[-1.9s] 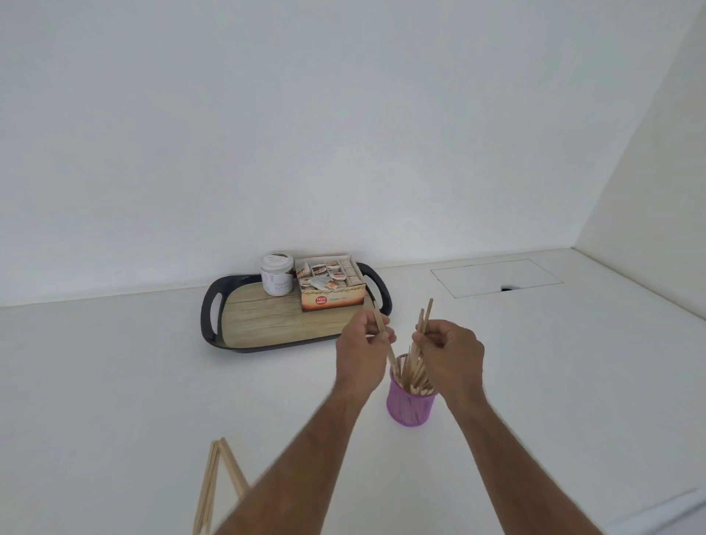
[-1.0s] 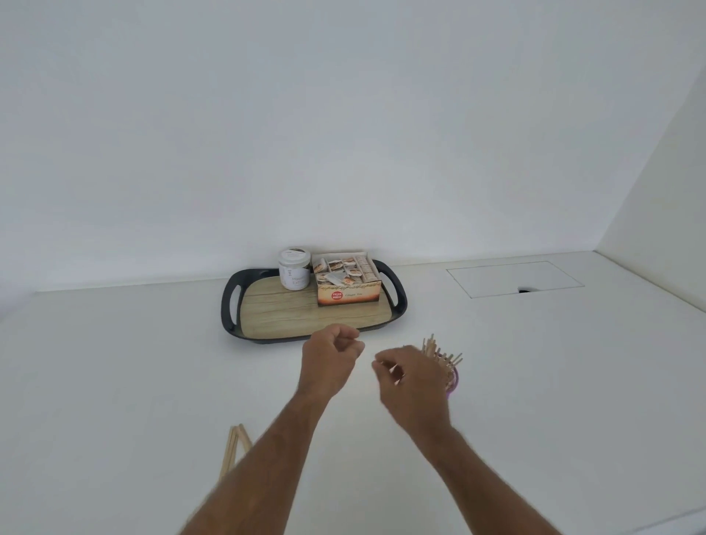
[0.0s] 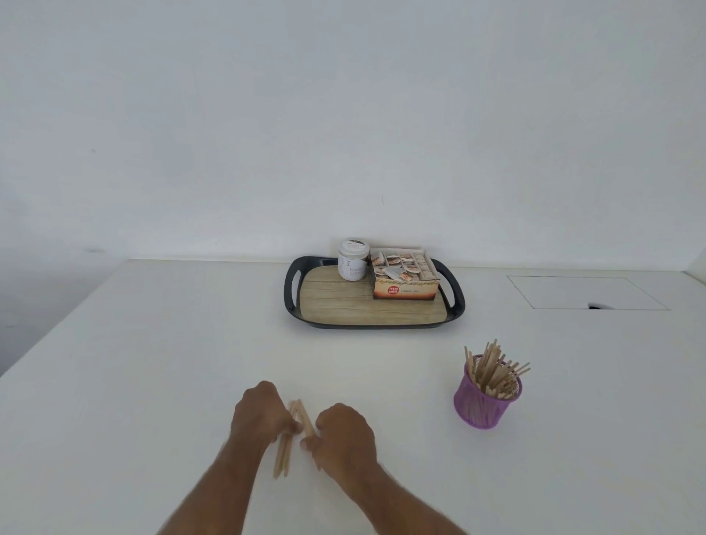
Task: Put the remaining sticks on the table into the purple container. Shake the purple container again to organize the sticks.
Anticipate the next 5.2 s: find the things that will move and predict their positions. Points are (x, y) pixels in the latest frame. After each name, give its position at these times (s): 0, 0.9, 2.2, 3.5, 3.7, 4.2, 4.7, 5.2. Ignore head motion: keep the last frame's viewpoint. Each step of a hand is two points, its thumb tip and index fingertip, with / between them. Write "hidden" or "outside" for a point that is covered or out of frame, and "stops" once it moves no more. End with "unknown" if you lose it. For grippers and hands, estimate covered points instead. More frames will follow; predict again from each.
purple mesh container: (485, 397) (485, 397) (485, 397) (491, 383) (491, 378) (503, 374) (497, 370) (491, 369)
small bunch of wooden sticks: (310, 432) (361, 388) (530, 351) hidden hidden hidden hidden hidden
left hand: (306, 433)/(282, 422) (293, 403)/(287, 402) (482, 359)/(482, 345) (256, 400)/(240, 377) stops
right hand: (305, 435)/(321, 432) (364, 398)/(361, 403) (513, 368)/(507, 355) (458, 392)/(505, 369) (458, 388)/(506, 368) (463, 383)/(511, 368) stops

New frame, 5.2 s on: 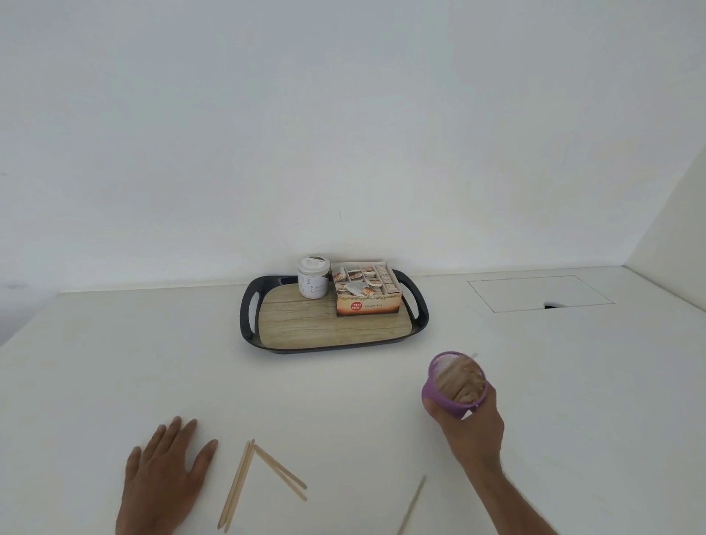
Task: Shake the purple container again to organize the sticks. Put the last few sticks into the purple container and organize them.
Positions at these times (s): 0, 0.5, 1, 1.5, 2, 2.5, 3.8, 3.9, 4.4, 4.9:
purple mesh container: (455, 386) (445, 385) (448, 384) (456, 394) (456, 401) stops
bunch of several wooden sticks: (235, 485) (235, 485) (235, 485) (235, 485) (235, 485) (235, 485) (250, 470) (255, 464) (264, 463) (269, 459)
pair of wooden sticks: (280, 471) (280, 471) (280, 471) (280, 471) (280, 471) (280, 471) (287, 465) (292, 462) (303, 461) (309, 462)
left hand: (210, 444)/(190, 422) (210, 443)/(191, 421) (210, 445)/(190, 423) (209, 445)/(190, 423) (210, 446)/(190, 424) (209, 443)/(192, 424) (255, 481)/(240, 473) (254, 479)/(242, 471) (250, 479)/(249, 473) (250, 481)/(255, 463)
right hand: (427, 400)/(471, 379) (421, 400)/(462, 373) (428, 396)/(469, 373) (429, 413)/(465, 386) (432, 425)/(464, 395) (443, 480)/(454, 483) (309, 459)/(297, 462) (314, 455)/(304, 458) (326, 457)/(322, 445) (333, 463)/(325, 455)

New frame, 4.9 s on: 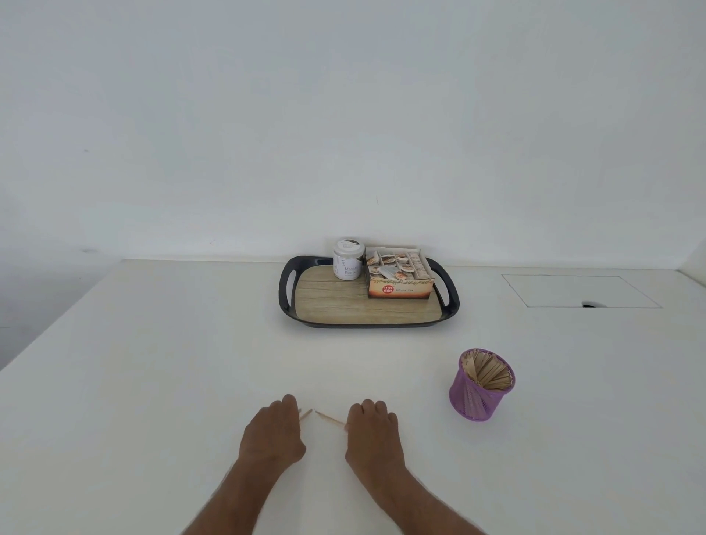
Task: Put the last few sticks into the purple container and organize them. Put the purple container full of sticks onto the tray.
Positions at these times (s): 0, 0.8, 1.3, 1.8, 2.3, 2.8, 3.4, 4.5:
purple mesh container: (481, 386) (481, 386) (481, 386) (481, 386) (481, 386) (481, 386) (481, 386) (480, 370)
bunch of several wooden sticks: (302, 417) (293, 418) (299, 415) (341, 383) (451, 318) hidden hidden hidden
pair of wooden sticks: (339, 422) (355, 425) (356, 425) (441, 348) (521, 338) hidden hidden hidden
left hand: (285, 433)/(290, 418) (275, 426)/(283, 427) (281, 421)/(288, 426) (335, 390)/(344, 388) (451, 327)/(470, 319) (477, 349)/(491, 337) (483, 330)/(465, 310) (298, 398)/(271, 369)
right hand: (360, 427)/(353, 419) (379, 431)/(371, 422) (382, 430)/(374, 422) (449, 359)/(438, 353) (531, 341)/(521, 326) (518, 360)/(513, 354) (494, 360)/(516, 344) (453, 382)/(491, 362)

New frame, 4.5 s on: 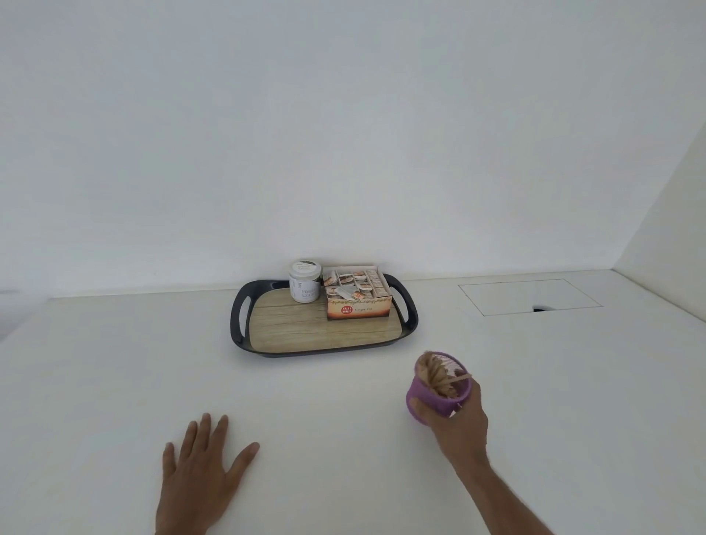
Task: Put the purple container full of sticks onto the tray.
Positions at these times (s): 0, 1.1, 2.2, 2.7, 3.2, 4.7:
purple mesh container: (438, 389) (439, 386) (443, 376) (454, 381) (444, 386) (282, 298)
left hand: (251, 442)/(221, 411) (247, 450)/(222, 412) (249, 448)/(222, 407) (248, 449)/(221, 408) (248, 449)/(220, 409) (241, 375)/(212, 347)
right hand: (412, 405)/(449, 380) (415, 397)/(451, 374) (418, 394)/(461, 369) (421, 395)/(465, 373) (417, 405)/(457, 375) (271, 333)/(296, 301)

